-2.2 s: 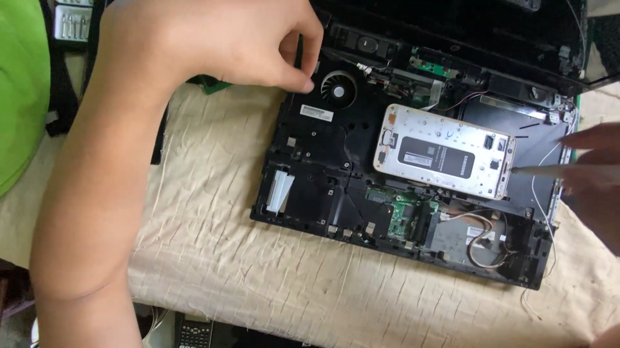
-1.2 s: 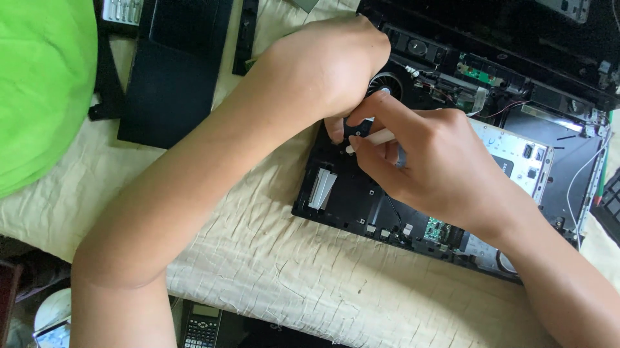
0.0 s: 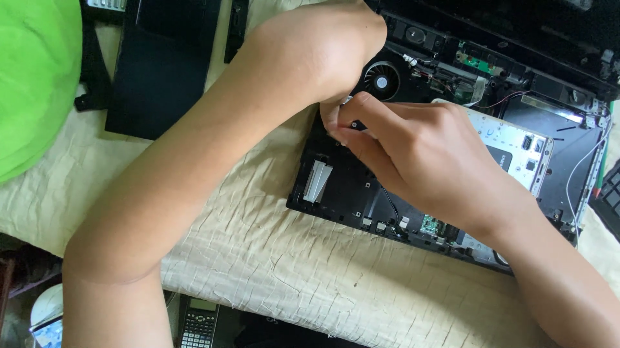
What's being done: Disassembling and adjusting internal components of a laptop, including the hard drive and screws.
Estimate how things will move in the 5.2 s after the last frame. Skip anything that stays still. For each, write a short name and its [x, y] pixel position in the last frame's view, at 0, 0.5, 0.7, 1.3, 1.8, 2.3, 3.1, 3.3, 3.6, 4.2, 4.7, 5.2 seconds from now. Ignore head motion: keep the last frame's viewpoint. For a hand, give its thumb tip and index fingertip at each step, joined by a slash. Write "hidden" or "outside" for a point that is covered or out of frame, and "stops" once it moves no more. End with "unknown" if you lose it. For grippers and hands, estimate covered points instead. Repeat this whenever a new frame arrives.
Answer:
white precision screwdriver: [357, 141] [355, 140] [365, 137] [396, 126] [355, 147] [353, 146] [348, 144] [346, 145] [344, 149] [395, 137] [454, 123] outside
left hand: [324, 133]/[329, 85] [319, 118]/[329, 86] [322, 135]/[330, 80] [331, 131]/[336, 63] [320, 91]/[325, 75] [320, 96]/[316, 86] [322, 105]/[328, 87] [322, 99]/[327, 92] [320, 103]/[326, 91] [321, 78]/[329, 85] [328, 133]/[319, 97] [423, 152]/[413, 103]
right hand: [339, 132]/[347, 124] [351, 140]/[334, 128] [338, 133]/[340, 127] [367, 129]/[364, 132] [350, 136]/[353, 141] [341, 131]/[335, 125] [366, 123]/[347, 139] [358, 127]/[343, 135] [341, 130]/[336, 120] [342, 120]/[345, 129] [480, 99]/[438, 108] outside

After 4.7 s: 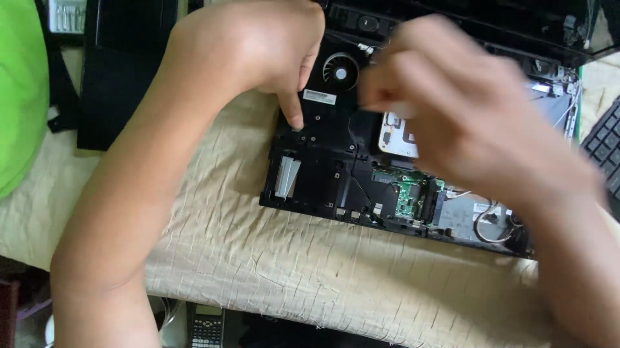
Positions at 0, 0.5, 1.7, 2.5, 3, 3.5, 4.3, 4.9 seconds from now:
white precision screwdriver: [399, 109] outside hidden outside outside outside outside outside
left hand: [296, 131]/[283, 97] [388, 141]/[374, 93] [526, 259]/[511, 250] [517, 267]/[505, 258] [530, 277]/[519, 268] [513, 252]/[506, 247] [506, 249]/[509, 252] [492, 244]/[506, 251]
right hand: [422, 82]/[381, 96] outside/[615, 227] outside outside outside outside outside outside

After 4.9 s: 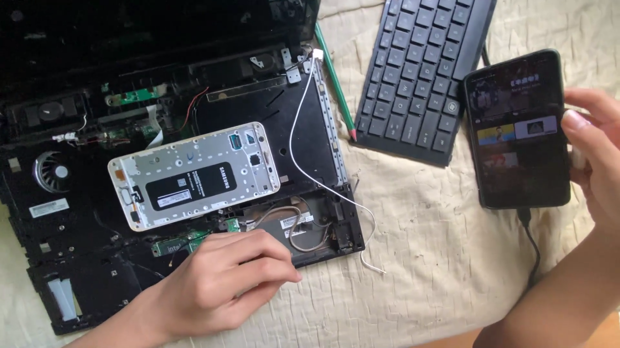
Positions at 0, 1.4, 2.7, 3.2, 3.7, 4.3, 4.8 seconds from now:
white precision screwdriver: [578, 158] [576, 129] [609, 113] [521, 138] [255, 211] [176, 269] [168, 289]
black smartphone with charging cable: [517, 130] [514, 132] [514, 143] stops
left hand: [288, 272]/[295, 278] [295, 277]/[298, 279] [290, 313]/[287, 283] outside outside outside outside
right hand: [565, 115]/[552, 95] [542, 123]/[540, 99] [568, 92]/[581, 73] unknown

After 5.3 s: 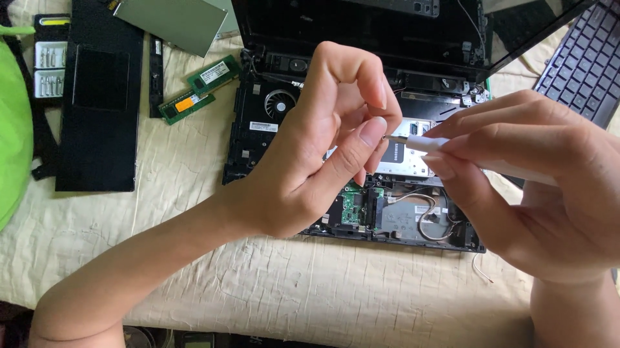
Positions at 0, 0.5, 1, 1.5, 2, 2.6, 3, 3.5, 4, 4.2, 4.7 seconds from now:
white precision screwdriver: [475, 158] [421, 139] [452, 146] [455, 155] [407, 166] [364, 145] [337, 132] [333, 135] [325, 133] [321, 132] [331, 129]
left hand: [380, 128]/[376, 109] [374, 115]/[376, 103] [373, 115]/[379, 107] [375, 113]/[383, 88] [352, 117]/[345, 123] [291, 125]/[313, 122] [296, 133]/[323, 114] [295, 134]/[320, 116] [331, 156]/[324, 138] [339, 142]/[313, 137] [334, 149]/[311, 135]
right hand: [434, 156]/[444, 147] [408, 142]/[433, 137] [408, 130]/[431, 127] [402, 160]/[424, 161] [389, 169]/[396, 168] [315, 139]/[326, 125] [327, 136]/[336, 137] [322, 134]/[339, 136] [317, 132]/[348, 128] [320, 137]/[322, 127] [303, 133]/[324, 112]

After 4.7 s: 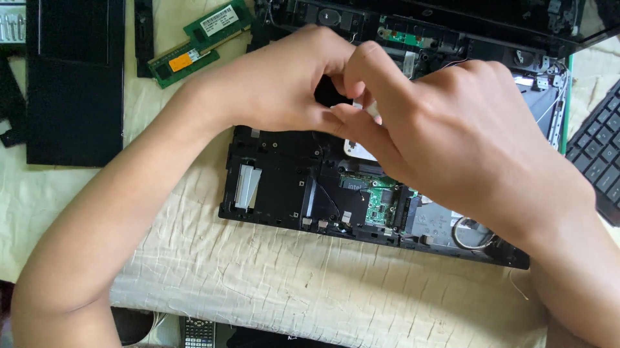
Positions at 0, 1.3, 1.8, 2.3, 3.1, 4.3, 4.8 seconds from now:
white precision screwdriver: [372, 110] hidden hidden hidden hidden [353, 138] [358, 133]
left hand: [371, 135]/[343, 116] [351, 163]/[348, 135] [355, 162]/[393, 106] [346, 165]/[369, 115] [348, 171]/[367, 115] [345, 159]/[365, 116] [353, 173]/[366, 120]
right hand: [334, 112]/[365, 87] [397, 119]/[396, 147] [324, 110]/[366, 119] [364, 129]/[373, 138] [385, 136]/[372, 140] [335, 131]/[371, 132] [401, 139]/[379, 149]

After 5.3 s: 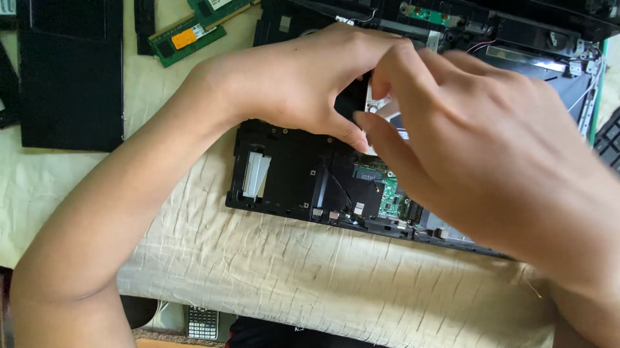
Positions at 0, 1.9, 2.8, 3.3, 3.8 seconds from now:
white precision screwdriver: [387, 110] [464, 10] [487, 5] outside outside
left hand: [374, 156]/[383, 99] outside outside outside outside
right hand: [366, 117]/[404, 94] [468, 20]/outside [475, 11]/outside [495, 29]/outside [520, 27]/outside

